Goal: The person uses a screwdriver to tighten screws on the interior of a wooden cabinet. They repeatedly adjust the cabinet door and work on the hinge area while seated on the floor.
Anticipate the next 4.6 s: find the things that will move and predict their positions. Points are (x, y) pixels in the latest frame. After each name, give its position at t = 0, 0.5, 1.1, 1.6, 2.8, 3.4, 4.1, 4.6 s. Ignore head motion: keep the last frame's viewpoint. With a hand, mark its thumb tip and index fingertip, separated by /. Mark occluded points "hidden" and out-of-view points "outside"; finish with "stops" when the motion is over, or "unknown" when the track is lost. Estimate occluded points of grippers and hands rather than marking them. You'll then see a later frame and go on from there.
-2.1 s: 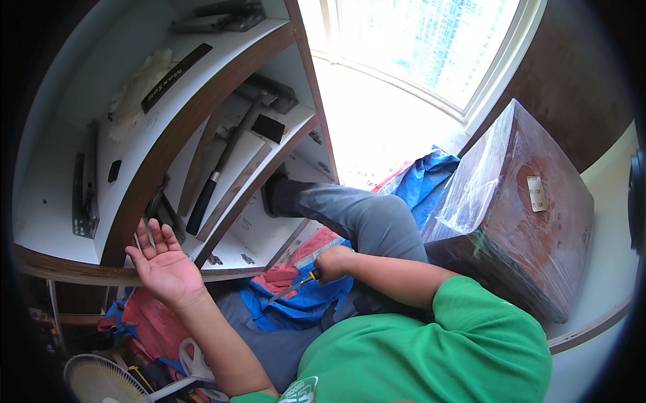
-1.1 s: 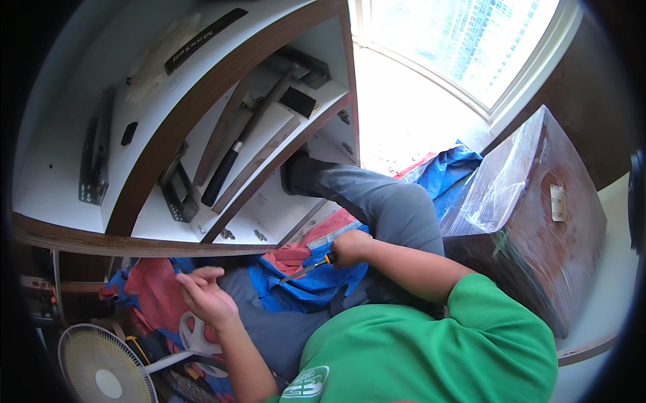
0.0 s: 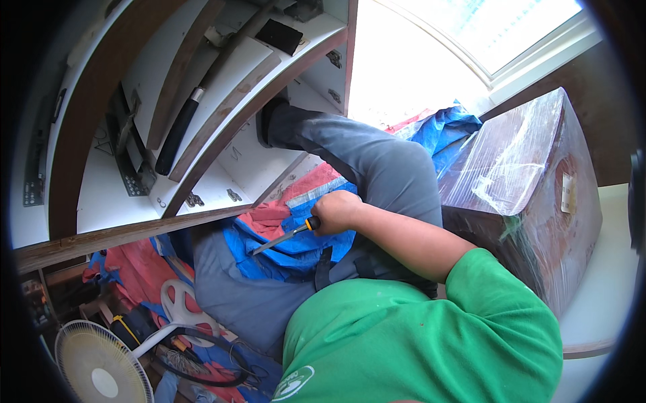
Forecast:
flat metal file with black and yellow handle: (299, 229) (300, 230) (300, 230) (300, 229) (302, 229) (295, 216) (182, 150) (183, 106)
right hand: (318, 236)/(323, 222) (318, 237)/(323, 222) (319, 237)/(324, 222) (319, 236)/(323, 221) (322, 234)/(327, 221) (313, 233)/(308, 216) (229, 148)/(234, 112) (220, 104)/(265, 68)

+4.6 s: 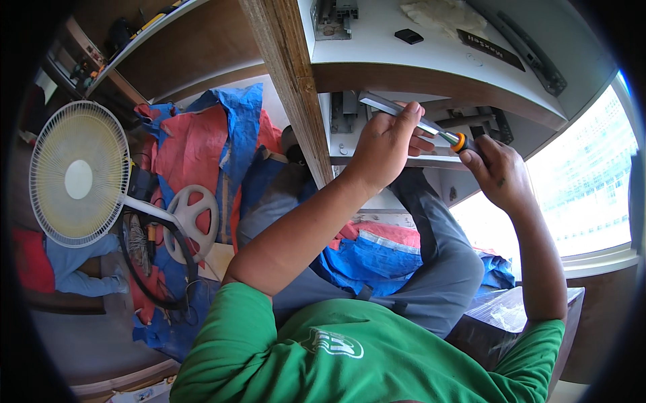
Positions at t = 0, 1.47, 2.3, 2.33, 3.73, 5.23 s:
flat metal file with black and yellow handle: (442, 134) (429, 141) (427, 140) (427, 140) (423, 133) (417, 133)
left hand: (413, 104)/(424, 120) (386, 101)/(397, 134) (382, 99)/(393, 134) (381, 99)/(392, 132) (373, 92)/(385, 120) (366, 91)/(379, 121)
right hand: (458, 156)/(478, 159) (441, 163)/(461, 169) (441, 160)/(463, 171) (441, 160)/(464, 171) (438, 153)/(462, 165) (432, 152)/(456, 165)

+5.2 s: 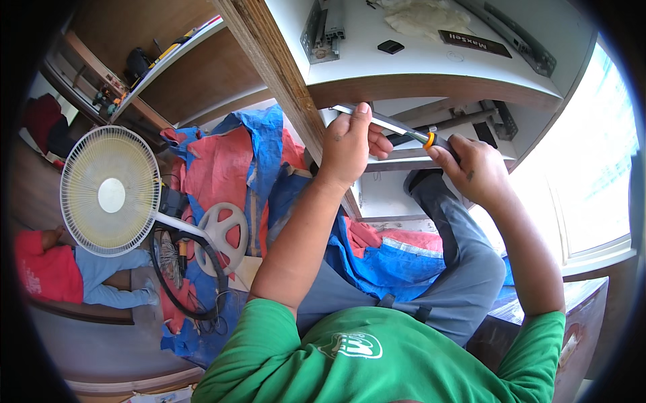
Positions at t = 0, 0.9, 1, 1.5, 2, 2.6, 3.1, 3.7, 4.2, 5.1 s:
right hand: (431, 152)/(459, 162) (430, 153)/(458, 166) (428, 152)/(457, 165) (431, 157)/(458, 169) (424, 156)/(452, 170) (424, 154)/(451, 166) (423, 151)/(450, 164) (421, 158)/(450, 173) (419, 160)/(446, 173) (420, 154)/(447, 169)

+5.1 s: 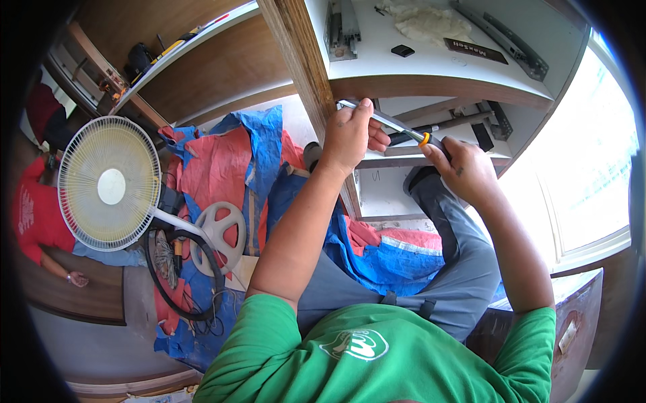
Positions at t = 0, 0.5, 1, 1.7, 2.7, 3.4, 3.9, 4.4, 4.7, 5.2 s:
flat metal file with black and yellow handle: (411, 133) (411, 137) (408, 136) (434, 169) (440, 236) (438, 235) (436, 235) (439, 232) (449, 229) (456, 227)
left hand: (367, 97)/(377, 123) (365, 100)/(379, 127) (365, 99)/(375, 124) (340, 103)/(352, 97) (345, 114)/(357, 100) (345, 116)/(349, 88) (374, 108)/(381, 86) (427, 107)/(434, 93) (451, 105)/(460, 95) (480, 113)/(488, 105)
right hand: (425, 148)/(449, 164) (424, 151)/(449, 166) (421, 150)/(446, 167) (442, 190)/(432, 212) (443, 247)/(434, 262) (440, 248)/(432, 262) (439, 248)/(431, 262) (443, 246)/(432, 259) (451, 243)/(438, 257) (458, 241)/(441, 253)

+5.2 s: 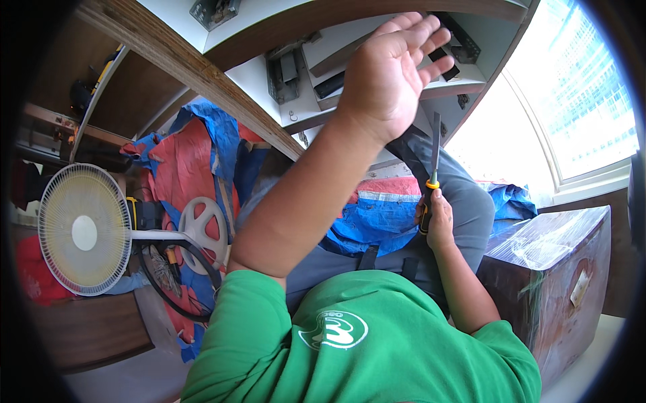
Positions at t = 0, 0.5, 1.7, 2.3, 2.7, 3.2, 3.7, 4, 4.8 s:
flat metal file with black and yellow handle: (434, 172) (424, 145) (454, 64) (462, 46) (463, 43) (457, 41) (462, 41) stops
left hand: (421, 28)/(432, 17) outside outside outside outside stops
right hand: (438, 189)/(422, 204) (429, 171)/(418, 162) (442, 65)/(435, 49) (445, 49)/(459, 54) (442, 40)/(454, 55) (436, 33)/(448, 52) (437, 35)/(451, 55) (437, 33)/(453, 53) (434, 30)/(455, 56)

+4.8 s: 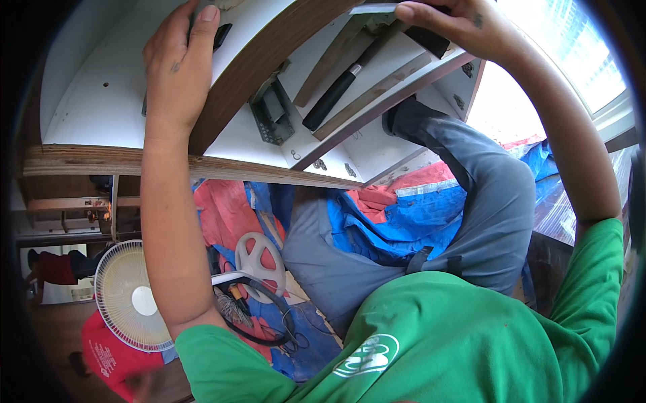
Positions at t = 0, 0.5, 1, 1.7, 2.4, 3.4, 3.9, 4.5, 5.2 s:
flat metal file with black and yellow handle: (432, 10) (412, 17) (418, 13) (413, 19) (406, 20) (409, 16) (410, 16) (401, 18) (410, 15)
right hand: (392, 13)/(432, 30) (384, 23)/(429, 32) (377, 25)/(417, 32) (380, 24)/(414, 31) (375, 25)/(406, 26) (380, 28)/(417, 39) (383, 23)/(418, 28) (371, 27)/(410, 31) (375, 25)/(413, 30)

